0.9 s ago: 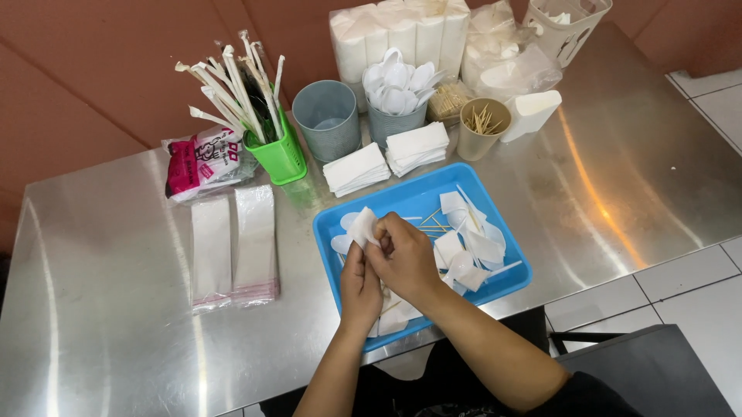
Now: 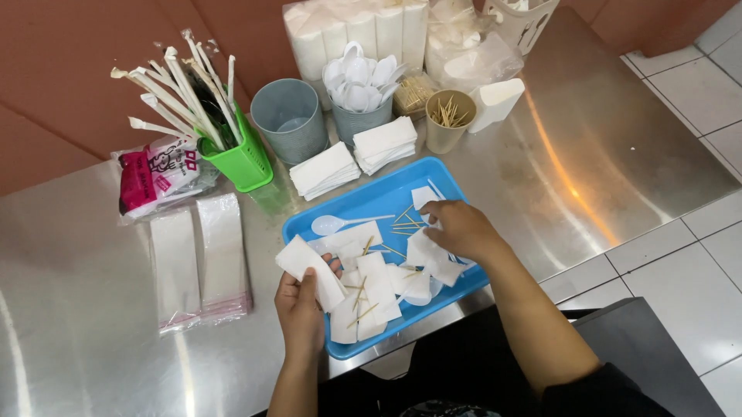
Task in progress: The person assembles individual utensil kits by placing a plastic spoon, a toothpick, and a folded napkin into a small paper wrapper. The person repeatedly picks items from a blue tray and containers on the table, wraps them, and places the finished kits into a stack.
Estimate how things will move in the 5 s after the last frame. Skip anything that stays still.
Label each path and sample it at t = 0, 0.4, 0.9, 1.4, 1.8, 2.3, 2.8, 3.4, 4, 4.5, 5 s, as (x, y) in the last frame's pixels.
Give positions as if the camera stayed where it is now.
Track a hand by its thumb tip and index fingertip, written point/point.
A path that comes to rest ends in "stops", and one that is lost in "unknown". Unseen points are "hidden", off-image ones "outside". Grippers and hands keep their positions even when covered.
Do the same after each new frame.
folded white napkin: (311, 269) (321, 266) (329, 259) (338, 236) (335, 239) (332, 243) (328, 222) (314, 168) (325, 165) stops
folded white napkin: (425, 250) (420, 243) (412, 212) (343, 238) (338, 240) (332, 243) (327, 221) (310, 167) hidden hidden hidden
white plastic spoon: (344, 221) (344, 221) (344, 221) (344, 221) (344, 221) (344, 221) (344, 221) (344, 221) (344, 221) (339, 211) outside
white plastic spoon: (319, 246) (319, 246) (319, 246) (319, 246) (319, 246) (319, 246) (319, 246) (319, 246) (319, 246) (327, 243) (299, 186)
left hand: (310, 268)/(311, 253) (321, 265)/(324, 250) (323, 260)/(330, 245) (349, 251)/(363, 239) (339, 260)/(353, 243) (329, 242)/(334, 226) (319, 214)/(320, 210) (300, 170)/(290, 163) (274, 187)/(262, 178) (317, 249)/(313, 242) (283, 200)/(279, 199)
right hand: (427, 230)/(422, 215) (420, 228)/(412, 224) (418, 193)/(415, 192) (347, 238)/(343, 227) (335, 239)/(337, 229) (356, 254)/(358, 229) (354, 222)/(336, 202) (329, 148)/(321, 148) (344, 187)/(340, 186) (371, 216)/(359, 205) (424, 16)/outside

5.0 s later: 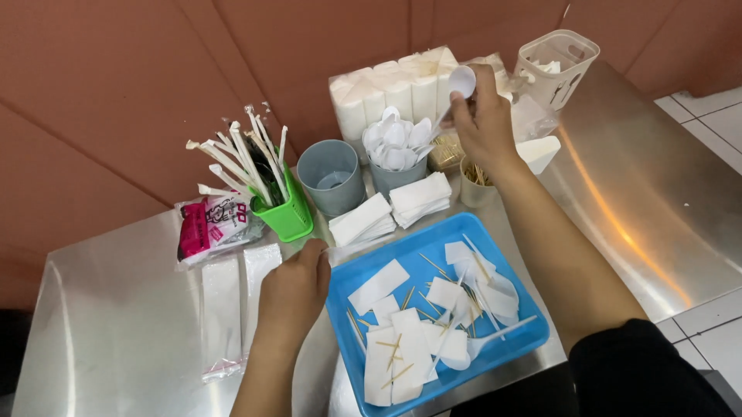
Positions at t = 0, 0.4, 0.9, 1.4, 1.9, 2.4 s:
white plastic spoon: (452, 101) (417, 78) (415, 97) hidden hidden hidden
white plastic spoon: (339, 250) (365, 179) (393, 106) hidden hidden hidden
left hand: (323, 261)/(318, 260) (329, 102)/(337, 89) (372, 112)/(385, 105) (378, 124)/(395, 96) (349, 278)/(379, 256) (375, 378)/(381, 355)
right hand: (457, 97)/(459, 76) (420, 73)/(416, 71) (423, 96)/(422, 102) (417, 114)/(413, 100) (486, 259)/(480, 255) (459, 298)/(461, 284)

